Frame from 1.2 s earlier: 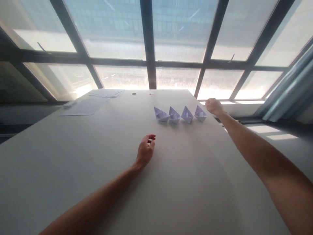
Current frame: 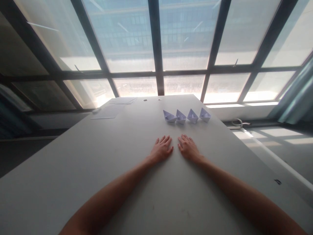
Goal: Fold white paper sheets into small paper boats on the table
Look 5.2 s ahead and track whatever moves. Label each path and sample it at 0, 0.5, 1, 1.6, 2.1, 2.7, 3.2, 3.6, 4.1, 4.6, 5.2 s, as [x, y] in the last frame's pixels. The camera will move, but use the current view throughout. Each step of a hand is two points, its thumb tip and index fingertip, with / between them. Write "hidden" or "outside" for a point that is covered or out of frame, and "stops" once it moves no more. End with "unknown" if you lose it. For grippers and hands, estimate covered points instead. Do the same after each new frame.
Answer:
white paper boat / creased sheet: [170, 117] [170, 117] [170, 117] [166, 118] [179, 145] [170, 151] [169, 147] [175, 142] [173, 144] [172, 147] [176, 146]
left hand: [173, 147]/[172, 139] [170, 146]/[172, 139] [168, 123]/[167, 119] [164, 125]/[167, 124] [173, 150]/[175, 151] [171, 141]/[170, 144] [159, 133]/[161, 135] [172, 141]/[167, 132] [172, 142]/[173, 140] [173, 143]/[172, 148] [171, 142]/[171, 149]
right hand: [179, 145]/[178, 138] [179, 145]/[178, 138] [179, 145]/[177, 139] [181, 140]/[178, 137] [181, 135]/[177, 140] [175, 147]/[168, 145] [177, 144]/[175, 149] [182, 140]/[178, 141] [179, 140]/[178, 145] [179, 141]/[178, 139] [187, 134]/[186, 137]

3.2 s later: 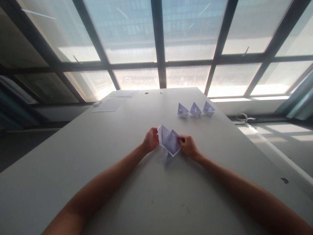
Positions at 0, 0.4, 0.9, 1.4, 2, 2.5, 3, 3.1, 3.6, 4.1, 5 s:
white paper boat / creased sheet: [169, 142] [176, 136] [174, 139] [173, 142] [177, 141] [177, 135] [169, 133] [169, 132] [173, 130] [173, 149] [172, 147]
left hand: [159, 127]/[161, 130] [172, 136]/[167, 126] [173, 137]/[174, 135] [173, 138]/[172, 143] [172, 136]/[172, 143] [164, 130]/[165, 133] [163, 129]/[161, 137] [161, 128]/[161, 136] [157, 130]/[156, 128] [168, 151]/[175, 140] [174, 131]/[175, 124]
right hand: [178, 139]/[176, 143] [183, 134]/[179, 136] [180, 134]/[179, 139] [180, 135]/[178, 134] [188, 129]/[187, 132] [199, 125]/[200, 126] [185, 134]/[187, 130] [184, 137]/[185, 131] [195, 127]/[194, 127] [188, 134]/[188, 135] [161, 190]/[153, 171]

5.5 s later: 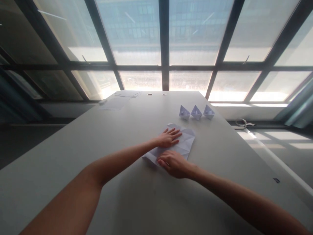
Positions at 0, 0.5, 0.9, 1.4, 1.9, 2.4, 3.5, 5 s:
white paper boat / creased sheet: [171, 146] [167, 149] [163, 151] [154, 150] [150, 147] [148, 143] stops
white paper boat / creased sheet: [184, 113] [184, 113] [184, 113] [184, 113] [184, 113] [183, 113] [175, 140] [174, 139]
left hand: [179, 141]/[182, 134] [178, 140]/[181, 133] [168, 137]/[172, 131] [160, 138]/[162, 131] [161, 132]/[161, 127] [157, 131]/[158, 127] [172, 136]/[172, 135] [167, 133]/[168, 132]
right hand: [159, 165]/[154, 163] [147, 196]/[139, 178] [172, 145]/[173, 135] [163, 152]/[166, 139] [155, 153]/[153, 147] [187, 119]/[187, 116] [179, 137]/[174, 138] [182, 136]/[183, 137]

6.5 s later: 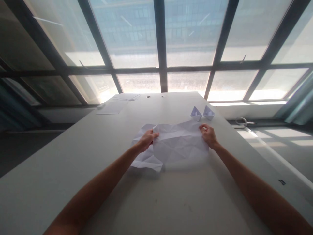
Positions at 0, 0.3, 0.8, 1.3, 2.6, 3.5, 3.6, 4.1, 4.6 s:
white paper boat / creased sheet: [180, 140] [173, 145] [156, 138] [144, 143] [139, 144] [144, 144] stops
left hand: [161, 134]/[162, 132] [155, 135]/[154, 133] [138, 138]/[137, 135] [131, 149]/[133, 150] [129, 151]/[129, 151] [130, 150]/[129, 141] [136, 139]/[139, 131] [153, 132]/[153, 126] [152, 127]/[152, 122]
right hand: [199, 127]/[199, 129] [193, 132]/[194, 133] [185, 123]/[188, 125] [168, 126]/[171, 124] [159, 155]/[158, 154] [153, 144]/[157, 135] [153, 145]/[158, 135] [145, 162]/[146, 149] [144, 174]/[140, 164]

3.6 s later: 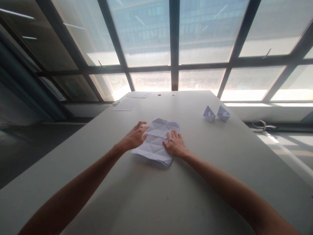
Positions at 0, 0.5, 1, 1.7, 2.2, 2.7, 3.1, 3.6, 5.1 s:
white paper boat / creased sheet: [209, 114] [209, 114] [209, 114] [209, 114] [209, 112] [199, 118] [186, 134] [190, 141] [191, 140]
left hand: [148, 135]/[150, 128] [163, 130]/[163, 124] [163, 124]/[162, 120] [159, 127]/[159, 120] [168, 144]/[170, 136] [176, 121]/[173, 116] [186, 129]/[185, 132] [189, 137]/[192, 138] [186, 127]/[186, 133]
right hand: [163, 142]/[168, 133] [156, 159]/[156, 146] [155, 170]/[151, 160] [167, 144]/[170, 136] [206, 117]/[208, 110] [201, 125]/[200, 124] [190, 140]/[189, 141] [193, 135]/[192, 137] [202, 129]/[199, 129]

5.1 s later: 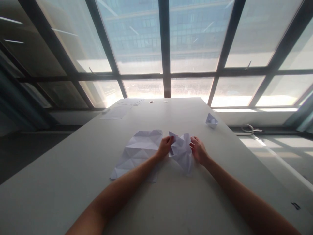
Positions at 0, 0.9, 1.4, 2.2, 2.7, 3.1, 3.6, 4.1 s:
white paper boat / creased sheet: [180, 150] [180, 141] [186, 135] [191, 140] [187, 150] [186, 151] [183, 153] [174, 137]
left hand: [176, 137]/[176, 142] [167, 131]/[171, 132] [179, 144]/[180, 141] [175, 136]/[178, 135] [183, 144]/[185, 142] unknown
right hand: [191, 138]/[189, 138] [187, 141]/[186, 144] [196, 137]/[195, 143] [199, 136]/[198, 139] [192, 142]/[189, 144] [189, 142]/[188, 146] [188, 142]/[190, 147] [197, 136]/[202, 142]

